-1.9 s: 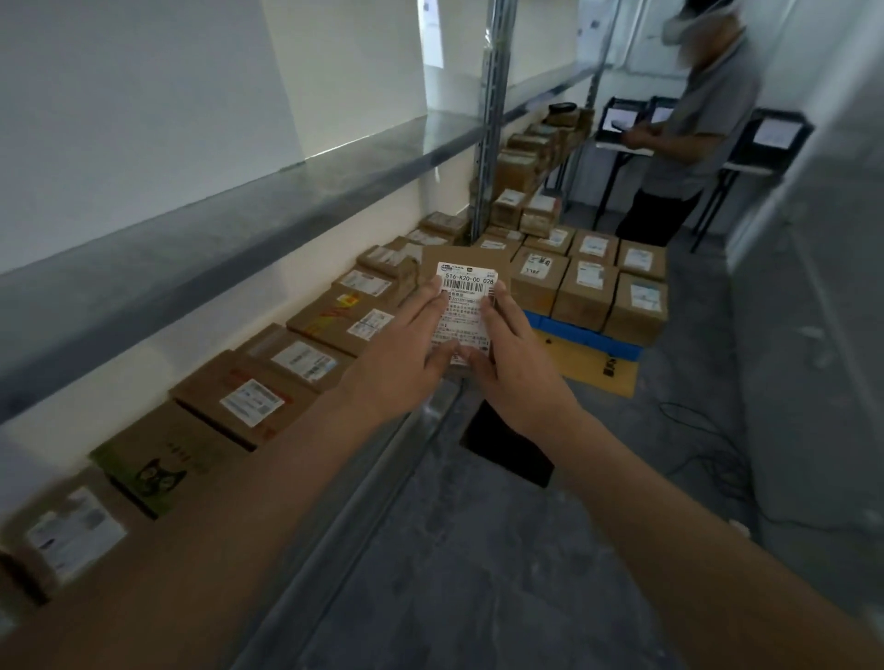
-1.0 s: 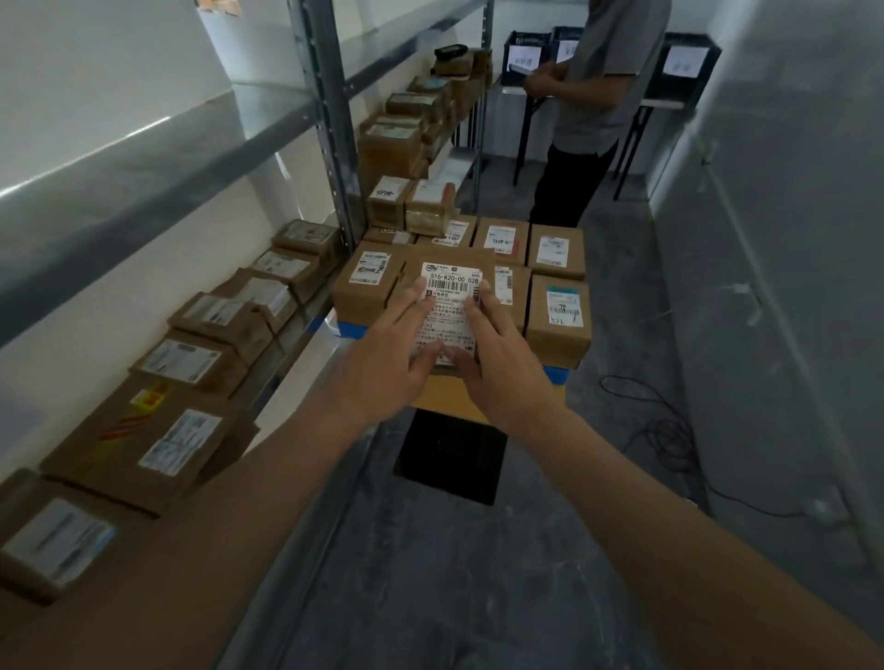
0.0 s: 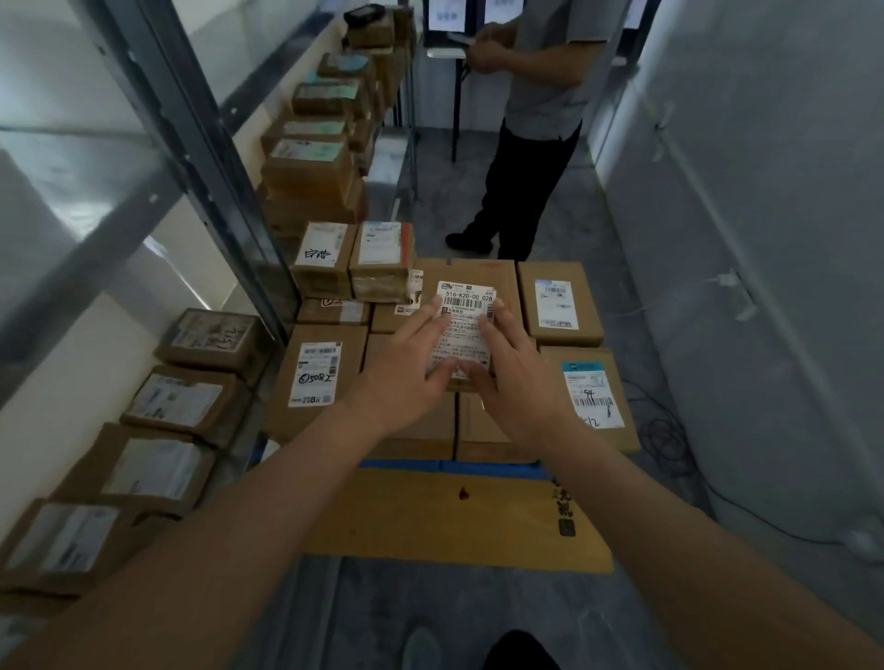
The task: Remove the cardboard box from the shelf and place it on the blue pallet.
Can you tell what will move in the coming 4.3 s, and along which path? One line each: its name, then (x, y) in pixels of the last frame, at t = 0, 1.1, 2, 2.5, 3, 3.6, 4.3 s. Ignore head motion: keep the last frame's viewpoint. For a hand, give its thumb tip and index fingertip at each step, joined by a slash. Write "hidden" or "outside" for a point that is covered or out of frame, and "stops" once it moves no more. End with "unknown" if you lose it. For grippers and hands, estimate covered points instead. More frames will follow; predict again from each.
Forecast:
small cardboard box with dense white label: (464, 326) (454, 260) (440, 263) stops
left hand: (455, 357)/(444, 310) (451, 264)/(447, 241) (439, 274)/(438, 253) (428, 258)/(420, 238) (412, 241)/(403, 227) (350, 293)/(341, 305) outside/(88, 651)
right hand: (468, 359)/(485, 308) (470, 264)/(471, 238) (452, 267)/(454, 246) (445, 246)/(447, 228) (428, 233)/(442, 218) (368, 277)/(370, 270) (102, 610)/(104, 571)

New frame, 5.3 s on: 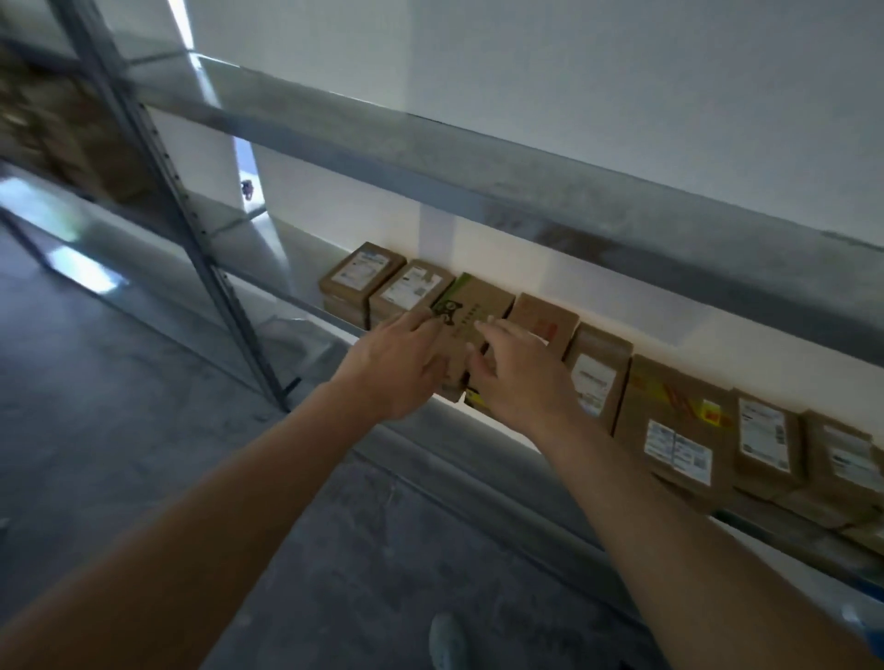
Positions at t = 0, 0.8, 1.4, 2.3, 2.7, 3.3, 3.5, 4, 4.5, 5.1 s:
small cardboard box with blue-cornered label and handwriting: (362, 275) (362, 275) (362, 275) (362, 275) (358, 272) (355, 271) (350, 260) (316, 232) (297, 234) (354, 291)
left hand: (441, 354)/(433, 334) (322, 274)/(320, 257) (302, 273)/(317, 259) (341, 272)/(353, 266) (329, 282)/(345, 269) (327, 281)/(340, 265) (320, 275)/(334, 255) (280, 252)/(299, 224) (256, 256)/(280, 209) (292, 316)/(330, 247)
right hand: (472, 343)/(481, 319) (358, 271)/(371, 259) (325, 273)/(347, 269) (351, 274)/(367, 267) (340, 284)/(355, 276) (334, 288)/(354, 275) (327, 283)/(347, 260) (286, 252)/(319, 226) (258, 258)/(298, 229) (294, 327)/(355, 303)

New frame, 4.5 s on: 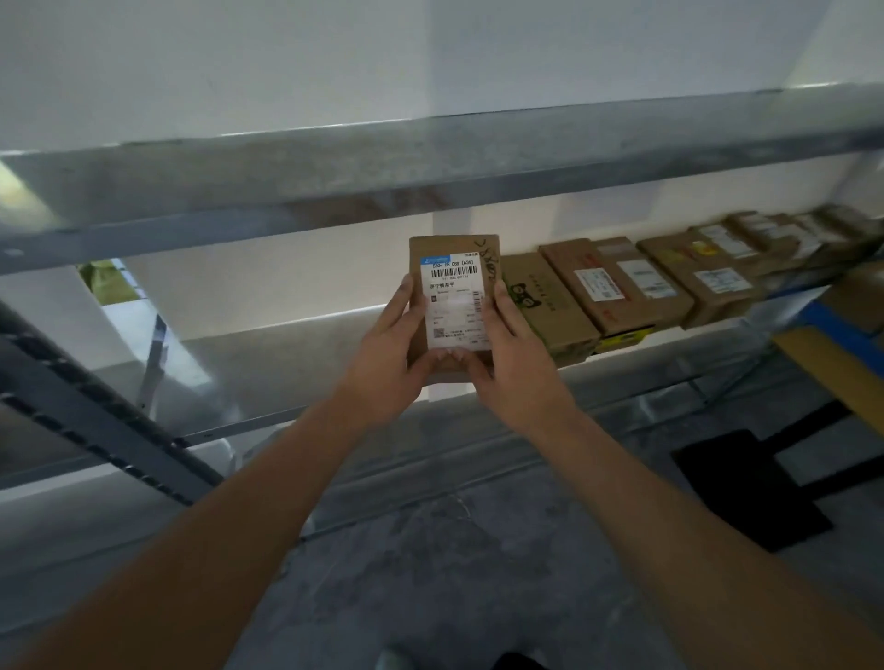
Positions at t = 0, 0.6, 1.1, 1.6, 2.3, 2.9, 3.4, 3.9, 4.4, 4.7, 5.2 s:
small cardboard box with blue-cornered label and handwriting: (454, 301) (692, 286) outside outside outside outside outside outside outside outside outside
left hand: (439, 353)/(425, 285) (668, 347)/(661, 260) (863, 337)/(868, 251) outside outside outside outside outside outside outside outside
right hand: (461, 349)/(487, 288) (699, 349)/(744, 286) outside outside outside outside outside outside outside outside outside

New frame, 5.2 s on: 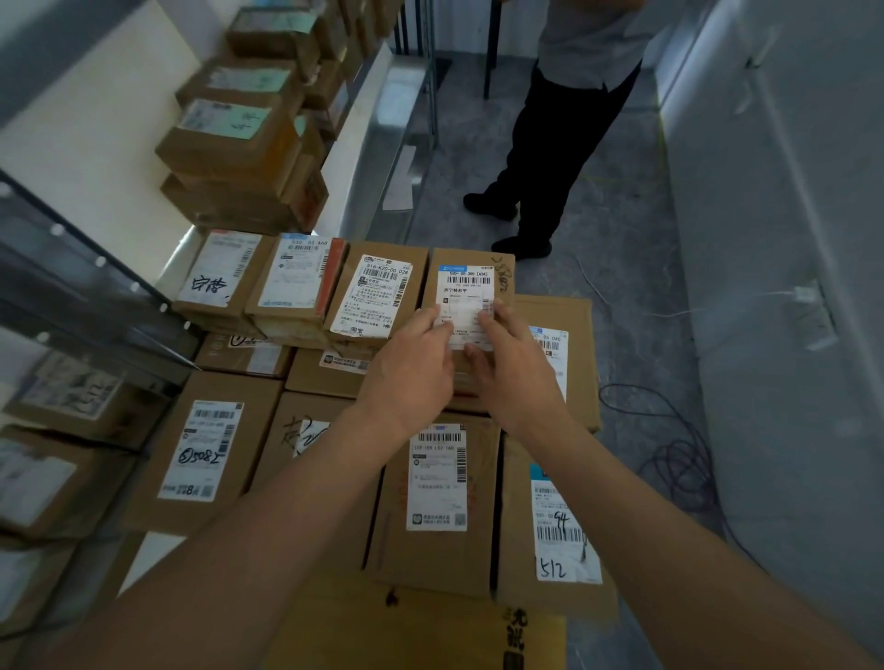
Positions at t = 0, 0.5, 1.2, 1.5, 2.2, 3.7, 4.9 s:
left hand: (449, 347)/(448, 320) (437, 357)/(438, 328) (162, 559)/(152, 481) outside unknown
right hand: (473, 345)/(484, 310) (469, 344)/(473, 303) (200, 529)/(221, 464) outside unknown

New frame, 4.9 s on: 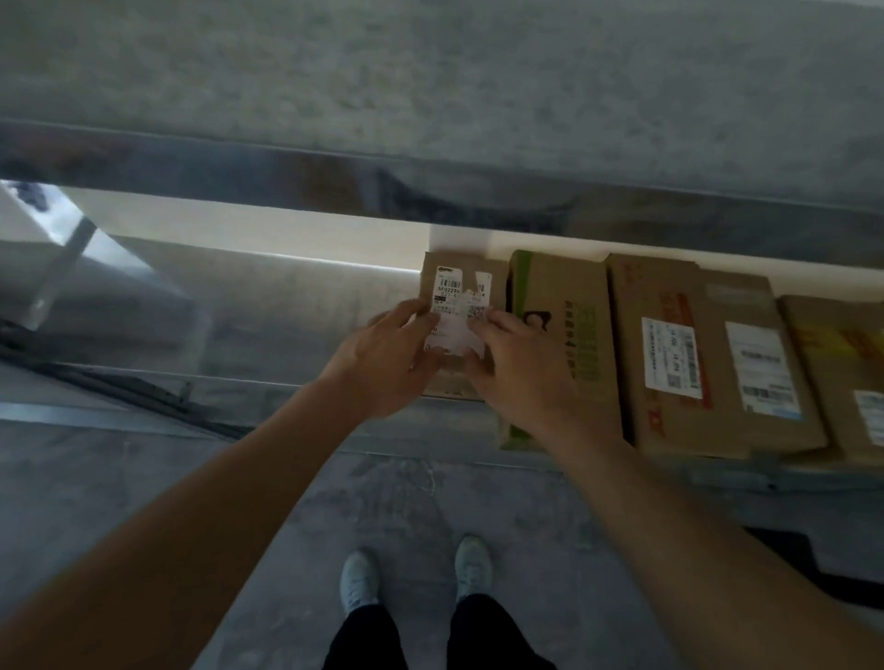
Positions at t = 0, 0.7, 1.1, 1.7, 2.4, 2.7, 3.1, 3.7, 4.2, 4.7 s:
small cardboard box with torn white label: (461, 315) (437, 321) (431, 311) (458, 333) (855, 589) outside outside outside outside hidden
left hand: (439, 351)/(431, 320) (403, 345)/(412, 296) (398, 343)/(402, 291) (407, 386)/(417, 307) outside/(840, 537) outside outside outside outside unknown
right hand: (465, 350)/(471, 324) (423, 346)/(448, 304) (417, 345)/(449, 294) (431, 393)/(508, 322) outside outside unknown

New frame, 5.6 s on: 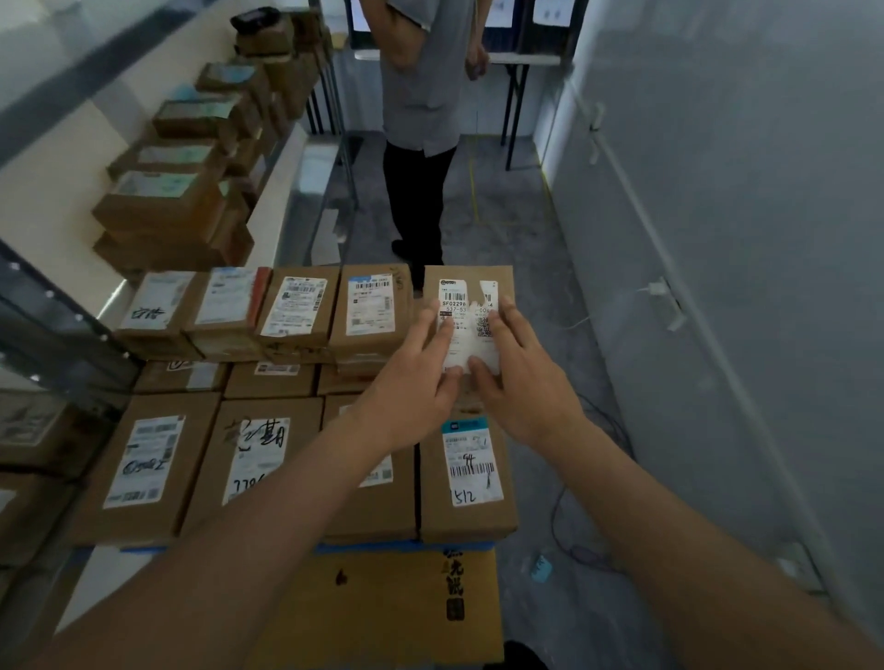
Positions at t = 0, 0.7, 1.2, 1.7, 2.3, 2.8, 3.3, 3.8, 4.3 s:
small cardboard box with torn white label: (468, 329) (467, 298) (457, 301) (455, 299) (454, 298) (455, 296) (450, 308) stops
left hand: (461, 363)/(445, 314) (464, 320)/(447, 288) (454, 326)/(439, 299) (448, 326)/(433, 303) (448, 325)/(433, 302) (442, 328)/(430, 302) (405, 315)/(395, 288) (336, 333)/(331, 320) (265, 454)/(219, 405)
right hand: (474, 355)/(496, 306) (475, 319)/(483, 285) (467, 319)/(471, 287) (464, 319)/(467, 289) (464, 316)/(466, 288) (462, 315)/(463, 286) (423, 304)/(424, 282) (358, 317)/(360, 292) (272, 409)/(261, 394)

